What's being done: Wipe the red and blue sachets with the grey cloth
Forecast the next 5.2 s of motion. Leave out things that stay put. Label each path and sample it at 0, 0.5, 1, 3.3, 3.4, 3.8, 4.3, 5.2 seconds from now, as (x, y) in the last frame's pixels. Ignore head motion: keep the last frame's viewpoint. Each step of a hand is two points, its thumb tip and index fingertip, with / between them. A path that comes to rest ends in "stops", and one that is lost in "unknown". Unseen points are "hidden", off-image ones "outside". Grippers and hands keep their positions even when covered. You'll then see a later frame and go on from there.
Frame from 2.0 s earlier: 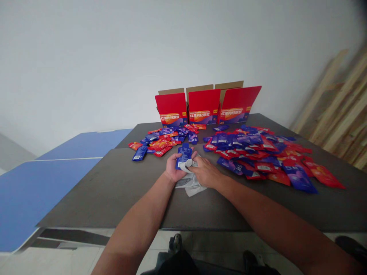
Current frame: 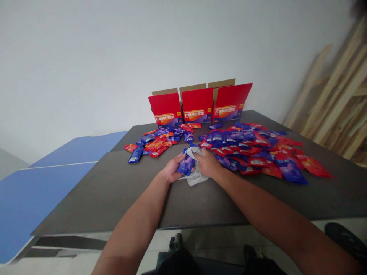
grey cloth: (195, 173) (194, 172) (188, 177) hidden (187, 172) (187, 172) (187, 172) (195, 173)
blue sachet: (186, 163) (183, 161) (185, 161) (231, 162) stops
red sachet: (158, 151) (158, 151) (158, 151) (158, 151) (158, 151) (160, 150) (166, 153) (183, 161)
left hand: (187, 156)/(190, 152) (181, 152)/(187, 151) (176, 147)/(190, 147) (215, 149)/(212, 153) (183, 145)/(180, 146) (163, 155)/(157, 150) unknown
right hand: (199, 162)/(190, 152) (199, 163)/(191, 153) (191, 167)/(182, 160) unknown

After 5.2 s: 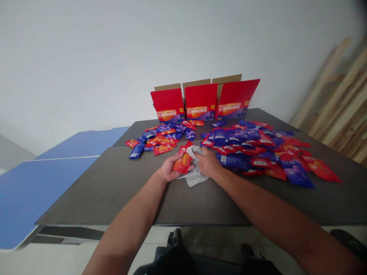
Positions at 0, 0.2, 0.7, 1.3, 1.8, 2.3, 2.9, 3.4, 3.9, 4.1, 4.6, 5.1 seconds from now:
grey cloth: (195, 171) (195, 171) (187, 176) (191, 174) (194, 172) (186, 177) (191, 174) (192, 170) (189, 176) (192, 174) (196, 171) (186, 179)
red sachet: (183, 159) (184, 160) (177, 157) (182, 163) (184, 160) (179, 156) (184, 162) (179, 156) (177, 152) (183, 157) (187, 162) (179, 156)
left hand: (183, 155)/(188, 151) (185, 159)/(189, 151) (175, 147)/(187, 151) (182, 150)/(192, 156) (181, 150)/(192, 154) (179, 149)/(186, 155) (186, 152)/(191, 162) (180, 151)/(186, 148) (177, 147)/(183, 144) (181, 148)/(190, 149) (184, 152)/(195, 156) (174, 146)/(186, 151)
right hand: (199, 161)/(190, 151) (201, 160)/(194, 149) (193, 170)/(182, 165) (196, 164)/(189, 152) (200, 161)/(195, 149) (189, 173)/(179, 168) (196, 164)/(190, 151) (199, 160)/(195, 146) (196, 169)/(185, 163) (198, 165)/(187, 157) (202, 158)/(196, 146) (191, 173)/(180, 170)

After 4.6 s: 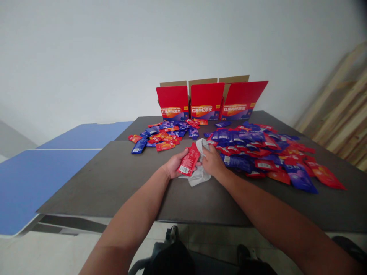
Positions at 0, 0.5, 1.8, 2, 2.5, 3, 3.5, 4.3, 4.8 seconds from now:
grey cloth: (198, 170) (188, 177) (187, 177) (189, 176) (192, 173) (188, 176) (187, 178) (185, 174) (187, 177)
red sachet: (190, 160) (182, 153) (184, 154) (184, 159) (186, 160) (182, 155) (226, 139) (217, 158) (217, 158)
left hand: (188, 150)/(199, 155) (178, 143)/(190, 149) (181, 145)/(189, 153) (186, 147)/(191, 156) (187, 147)/(194, 160) (182, 145)/(192, 149) (225, 151)/(229, 133) (194, 140)/(195, 141) (200, 136)/(189, 131)
right hand: (205, 157)/(199, 145) (193, 172)/(182, 167) (192, 172)/(182, 165) (193, 168)/(186, 160) (196, 162)/(194, 151) (195, 162)/(191, 157) (193, 162)/(190, 155) (194, 163)/(192, 159) (194, 164)/(193, 164)

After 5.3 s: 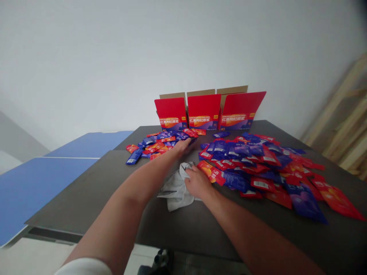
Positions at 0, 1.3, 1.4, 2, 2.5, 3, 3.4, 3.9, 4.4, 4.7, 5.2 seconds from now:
grey cloth: (178, 190) (179, 194) (178, 195) (186, 189) (178, 196) (177, 196) (179, 192) (184, 190) (180, 195) (186, 190) (189, 186)
blue sachet: (191, 142) (170, 167) (170, 167) (176, 179) (169, 175) (172, 177) (171, 183) (172, 182) (173, 174) (174, 177) (176, 176)
left hand: (191, 138)/(190, 143) (165, 157)/(182, 161) (166, 157)/(182, 161) (176, 163)/(188, 170) (167, 158)/(181, 162) (174, 161)/(185, 165) (179, 163)/(183, 171) (177, 163)/(182, 175) (171, 161)/(179, 156) (175, 163)/(183, 158) (175, 163)/(184, 162)
right hand: (188, 178)/(187, 176) (184, 191)/(172, 186) (183, 191)/(172, 186) (190, 175)/(185, 163) (175, 194)/(173, 191) (177, 189)/(173, 185) (181, 180)/(178, 176) (189, 172)/(185, 166) (183, 186)/(176, 184) (188, 176)/(182, 169) (194, 170)/(192, 162)

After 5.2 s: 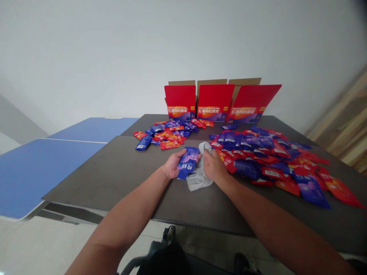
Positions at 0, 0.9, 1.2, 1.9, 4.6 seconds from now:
grey cloth: (199, 173) (191, 176) (193, 173) (189, 173) (191, 175)
blue sachet: (188, 162) (183, 164) (185, 162) (182, 148) (231, 160)
blue sachet: (229, 127) (229, 127) (229, 127) (229, 127) (221, 122)
left hand: (187, 150)/(195, 150) (189, 149)/(197, 154) (190, 150)/(195, 159) (184, 143)/(181, 136) (228, 121)/(223, 123)
right hand: (205, 157)/(202, 150) (194, 166)/(191, 163) (198, 161)/(195, 154) (197, 160)/(193, 154) (197, 166)/(197, 166)

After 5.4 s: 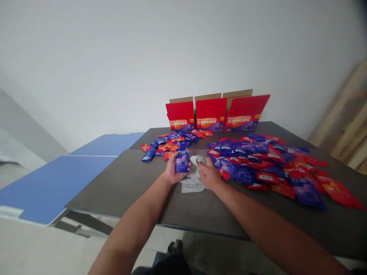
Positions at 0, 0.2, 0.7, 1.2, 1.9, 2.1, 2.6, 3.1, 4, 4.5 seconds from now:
grey cloth: (193, 178) (192, 182) (194, 185) (198, 180) (191, 186) (192, 185) (197, 180) (193, 184) (201, 177) (191, 185)
blue sachet: (182, 161) (182, 161) (190, 163) (190, 167) (190, 161) (192, 163) (191, 165) (185, 158) (192, 165) (188, 160)
left hand: (180, 152)/(188, 156) (178, 151)/(188, 155) (187, 155)/(196, 161) (189, 157)/(197, 168) (189, 158)/(195, 164) (191, 159)/(197, 165) (191, 160)/(196, 169) (183, 157)/(191, 153) (190, 163)/(196, 156) (187, 154)/(195, 156)
right hand: (201, 170)/(194, 161) (199, 176)/(187, 169) (192, 176)/(188, 170) (203, 163)/(201, 157) (191, 180)/(184, 174) (193, 176)/(187, 170) (202, 161)/(200, 157) (195, 174)/(189, 171) (206, 159)/(203, 156) (191, 179)/(185, 174)

